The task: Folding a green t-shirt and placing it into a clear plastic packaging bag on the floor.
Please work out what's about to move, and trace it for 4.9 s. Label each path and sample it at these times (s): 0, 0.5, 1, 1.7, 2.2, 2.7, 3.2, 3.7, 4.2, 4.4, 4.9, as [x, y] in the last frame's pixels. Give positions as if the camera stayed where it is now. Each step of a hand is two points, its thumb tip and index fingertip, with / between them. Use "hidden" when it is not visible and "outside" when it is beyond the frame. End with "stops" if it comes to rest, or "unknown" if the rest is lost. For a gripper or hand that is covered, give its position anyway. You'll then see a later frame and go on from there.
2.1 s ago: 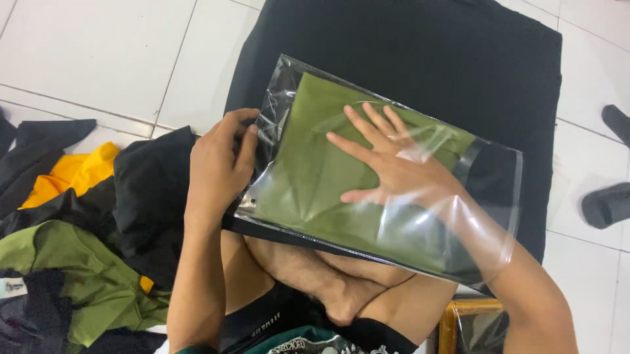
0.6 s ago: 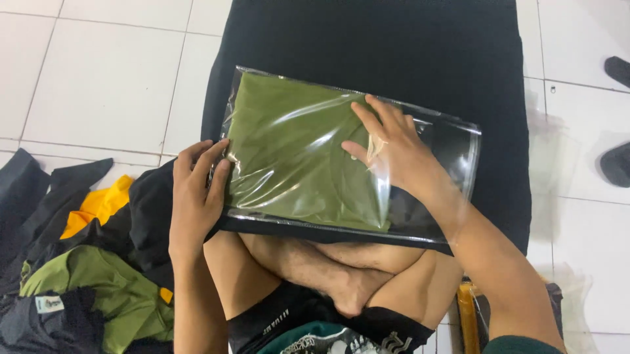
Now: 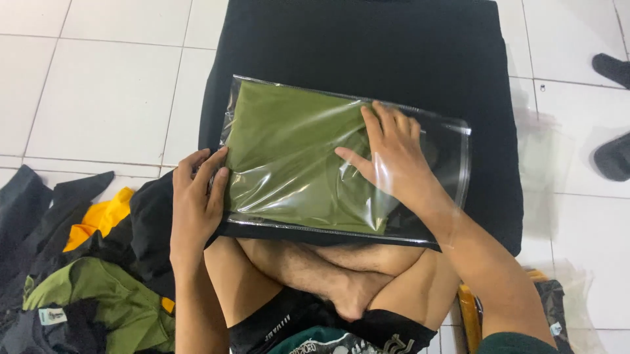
folded green t-shirt in clear plastic bag: [315, 160] [316, 159] [312, 158] [309, 157] [306, 160] [289, 153] [293, 156] [304, 159] [317, 155] [328, 151] [344, 156]
left hand: [223, 169]/[223, 149] [224, 170]/[225, 149] [221, 170]/[220, 148] [224, 169]/[220, 151] [192, 172]/[200, 154] [200, 172]/[207, 160] [202, 172]/[193, 150] [263, 104]/[239, 78] [273, 105]/[254, 83] [310, 91]/[295, 68] [267, 68]/[273, 61]
right hand: [337, 156]/[366, 110] [376, 160]/[400, 123] [357, 193]/[348, 150] [374, 241]/[347, 168] [311, 201]/[288, 154] [280, 193]/[254, 144] [296, 163]/[285, 119] [324, 154]/[321, 110] [373, 123]/[354, 106] [373, 151]/[363, 123] [329, 199]/[314, 161]

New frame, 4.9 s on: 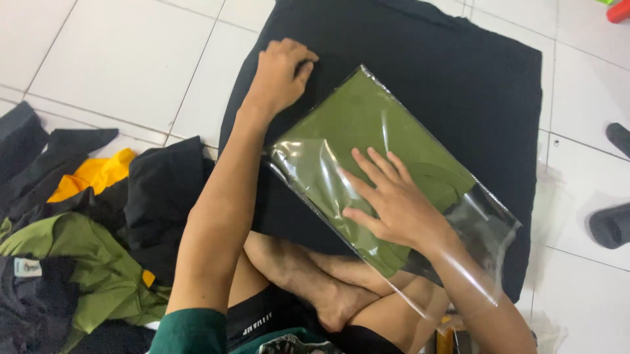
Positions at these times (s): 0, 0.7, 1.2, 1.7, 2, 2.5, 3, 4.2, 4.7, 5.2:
folded green t-shirt in clear plastic bag: [369, 172] [364, 167] [365, 163] [353, 161] [369, 162] [370, 162] [371, 164] stops
right hand: [345, 212]/[337, 169] [318, 184]/[309, 140] [307, 143]/[320, 91] [417, 198]/[407, 177] [411, 219]/[406, 214] [409, 232]/[405, 227] [429, 217]/[423, 215] [442, 244]/[419, 240] [428, 263]/[406, 256] [408, 269]/[406, 265]

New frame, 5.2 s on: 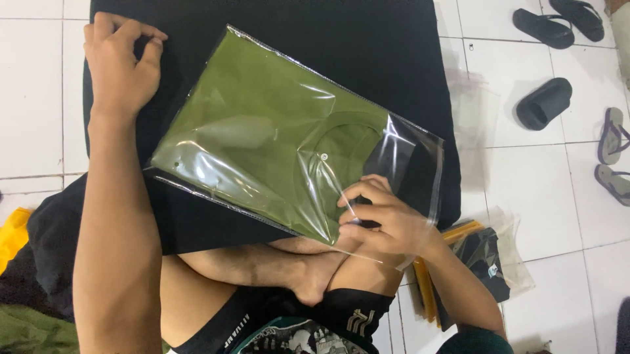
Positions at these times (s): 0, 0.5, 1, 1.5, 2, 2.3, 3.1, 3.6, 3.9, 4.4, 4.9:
folded green t-shirt in clear plastic bag: [276, 137] [277, 137] [272, 137] [273, 140] [275, 140] [275, 141] [271, 148] [269, 142] [262, 140] [264, 142] [271, 137]
right hand: [343, 232]/[342, 227] [340, 239]/[330, 204] [362, 158]/[370, 118] [348, 181]/[350, 135] [335, 184]/[326, 151] [326, 180]/[337, 133] [253, 155]/[244, 102] [219, 129]/[211, 60] [223, 173]/[188, 152] [210, 172]/[191, 107] [237, 122]/[251, 65]

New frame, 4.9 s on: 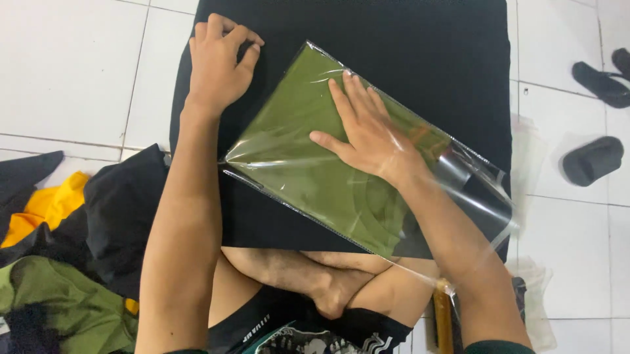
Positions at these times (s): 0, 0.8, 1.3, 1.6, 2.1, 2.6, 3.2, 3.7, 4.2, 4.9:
left hand: [252, 47]/[258, 41] [254, 45]/[260, 42] [254, 46]/[259, 43] [252, 46]/[256, 42] [276, 53]/[266, 46] [282, 62]/[284, 53] [279, 58]/[285, 49] [278, 54]/[284, 49] [279, 54]/[287, 51] [281, 60]/[285, 51]
right hand: [314, 134]/[334, 82] [363, 148]/[364, 101] [376, 241]/[372, 145] [356, 215]/[351, 150] [325, 174]/[322, 107] [323, 170]/[315, 101] [327, 159]/[321, 96] [356, 148]/[359, 93] [355, 151]/[360, 95] [356, 152]/[356, 97]

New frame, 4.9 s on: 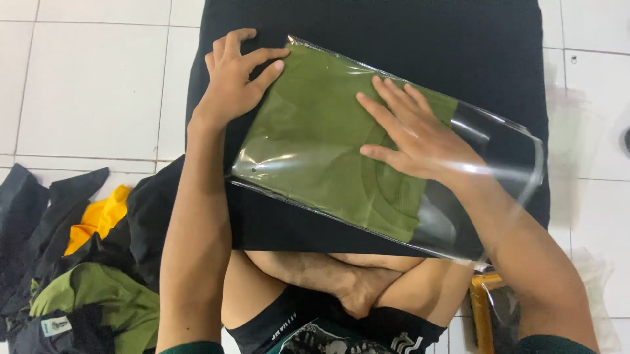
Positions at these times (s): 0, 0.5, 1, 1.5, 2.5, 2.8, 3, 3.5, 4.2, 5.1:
folded green t-shirt in clear plastic bag: [345, 145] [339, 144] [351, 151] [352, 204] [422, 233] [527, 291] [570, 346] [548, 333] [553, 343] [543, 341]
left hand: [280, 65]/[286, 55] [282, 65]/[282, 45] [318, 124]/[308, 87] [275, 208]/[263, 193] [361, 185]/[348, 168] [494, 251]/[482, 222] [594, 317]/[593, 293] [534, 309]/[537, 287] [543, 323]/[549, 305] [526, 291]/[495, 266]
right hand: [364, 151]/[359, 94] [420, 174]/[432, 120] [548, 224]/[555, 186] [430, 207]/[434, 200] [507, 242]/[514, 235] [593, 335]/[589, 315] outside outside outside outside

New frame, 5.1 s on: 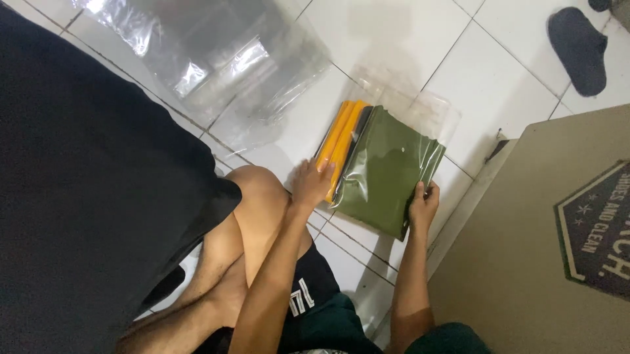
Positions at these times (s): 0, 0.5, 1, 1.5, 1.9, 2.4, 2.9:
folded green t-shirt in clear plastic bag: [387, 173] [390, 172] [387, 171] [372, 170] [366, 168] [367, 169] [336, 166]
left hand: [335, 163]/[315, 160] [339, 164]/[322, 163] [338, 166]/[325, 165] [343, 168]/[319, 161] [328, 159]/[320, 149] [339, 162]/[328, 145] [254, 246]/[231, 215]
right hand: [420, 183]/[426, 181] [422, 182]/[426, 178] [420, 181]/[424, 177] [384, 175]/[412, 174] [389, 167]/[399, 173] [387, 180]/[415, 167] [320, 176]/[328, 155]

